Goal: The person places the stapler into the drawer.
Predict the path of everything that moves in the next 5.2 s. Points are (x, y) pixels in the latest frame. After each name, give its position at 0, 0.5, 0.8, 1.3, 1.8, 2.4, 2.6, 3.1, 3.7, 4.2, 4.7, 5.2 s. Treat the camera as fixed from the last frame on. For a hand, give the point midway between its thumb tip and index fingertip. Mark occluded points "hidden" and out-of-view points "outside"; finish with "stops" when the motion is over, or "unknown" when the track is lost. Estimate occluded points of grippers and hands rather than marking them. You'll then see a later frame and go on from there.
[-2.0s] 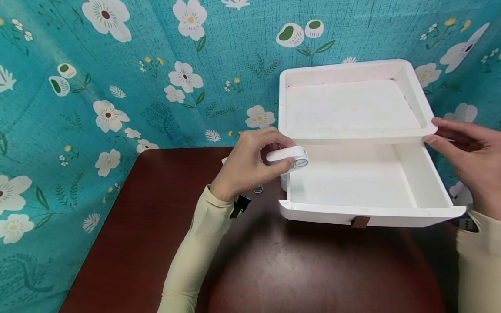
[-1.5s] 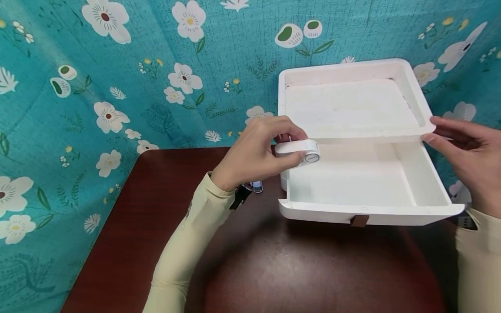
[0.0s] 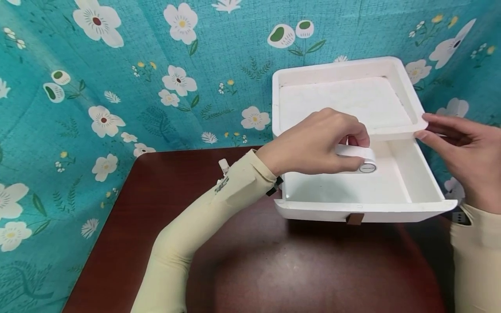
white mini stapler: (357, 157) (368, 161) (375, 163) (371, 169) (368, 178) (368, 180) (367, 181) (358, 178) stops
left hand: (368, 156) (375, 160) (381, 161) (375, 162) (382, 170) (379, 172) (380, 172) (396, 167) (409, 153) (388, 138) (355, 130) (311, 133)

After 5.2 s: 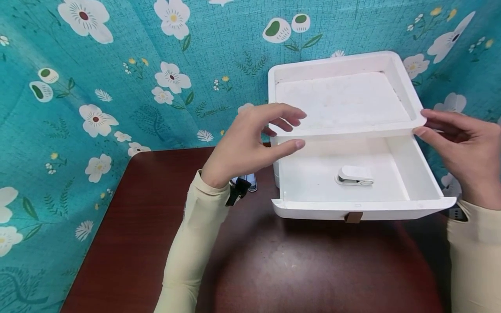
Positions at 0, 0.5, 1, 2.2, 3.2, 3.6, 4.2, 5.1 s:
left hand: (307, 131) (273, 136) (250, 142) (230, 152) (225, 155) (224, 156) (226, 158) (233, 165)

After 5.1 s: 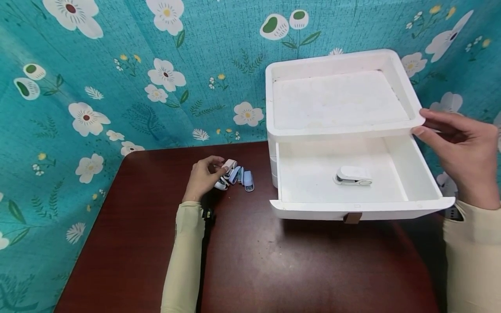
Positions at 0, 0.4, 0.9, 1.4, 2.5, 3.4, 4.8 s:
left hand: (229, 164) (230, 165) (229, 166) (231, 165) (231, 165) (225, 158) (223, 153)

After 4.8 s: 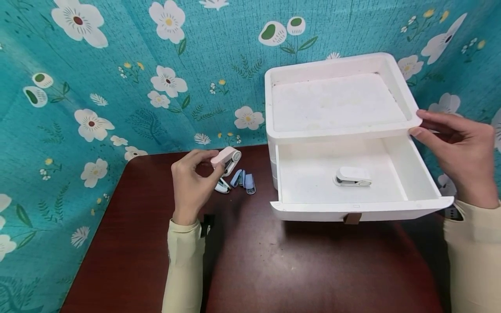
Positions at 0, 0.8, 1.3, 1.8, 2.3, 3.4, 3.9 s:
pink mini stapler: (227, 159) (231, 157) (236, 151) (248, 144) (263, 140) (299, 127) (325, 124)
left hand: (224, 156) (226, 152) (232, 145) (243, 137) (259, 132) (296, 116) (321, 112)

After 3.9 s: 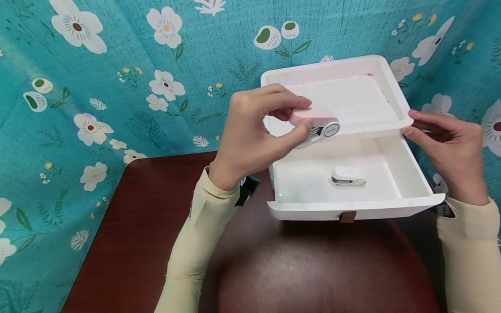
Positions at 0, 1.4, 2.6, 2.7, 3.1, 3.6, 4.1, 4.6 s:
pink mini stapler: (316, 125) (366, 136) (367, 153) (365, 154) (360, 158) (358, 159) (358, 161) (349, 160)
left hand: (313, 113) (371, 126) (369, 147) (367, 148) (360, 150) (358, 148) (359, 150) (363, 150)

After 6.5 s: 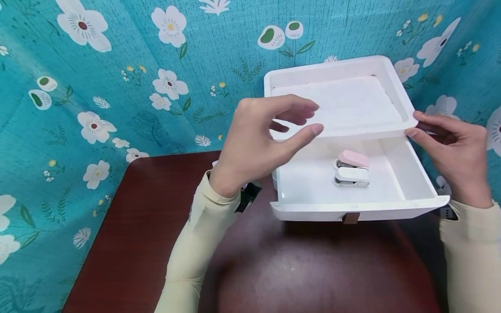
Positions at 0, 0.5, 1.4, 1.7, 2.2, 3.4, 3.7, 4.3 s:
left hand: (323, 120) (279, 133) (262, 152) (262, 158) (265, 170) (281, 204) (283, 209) (286, 212)
right hand: (420, 120) (419, 121) (419, 121) (419, 121) (419, 121) (418, 120) (417, 120) (424, 138)

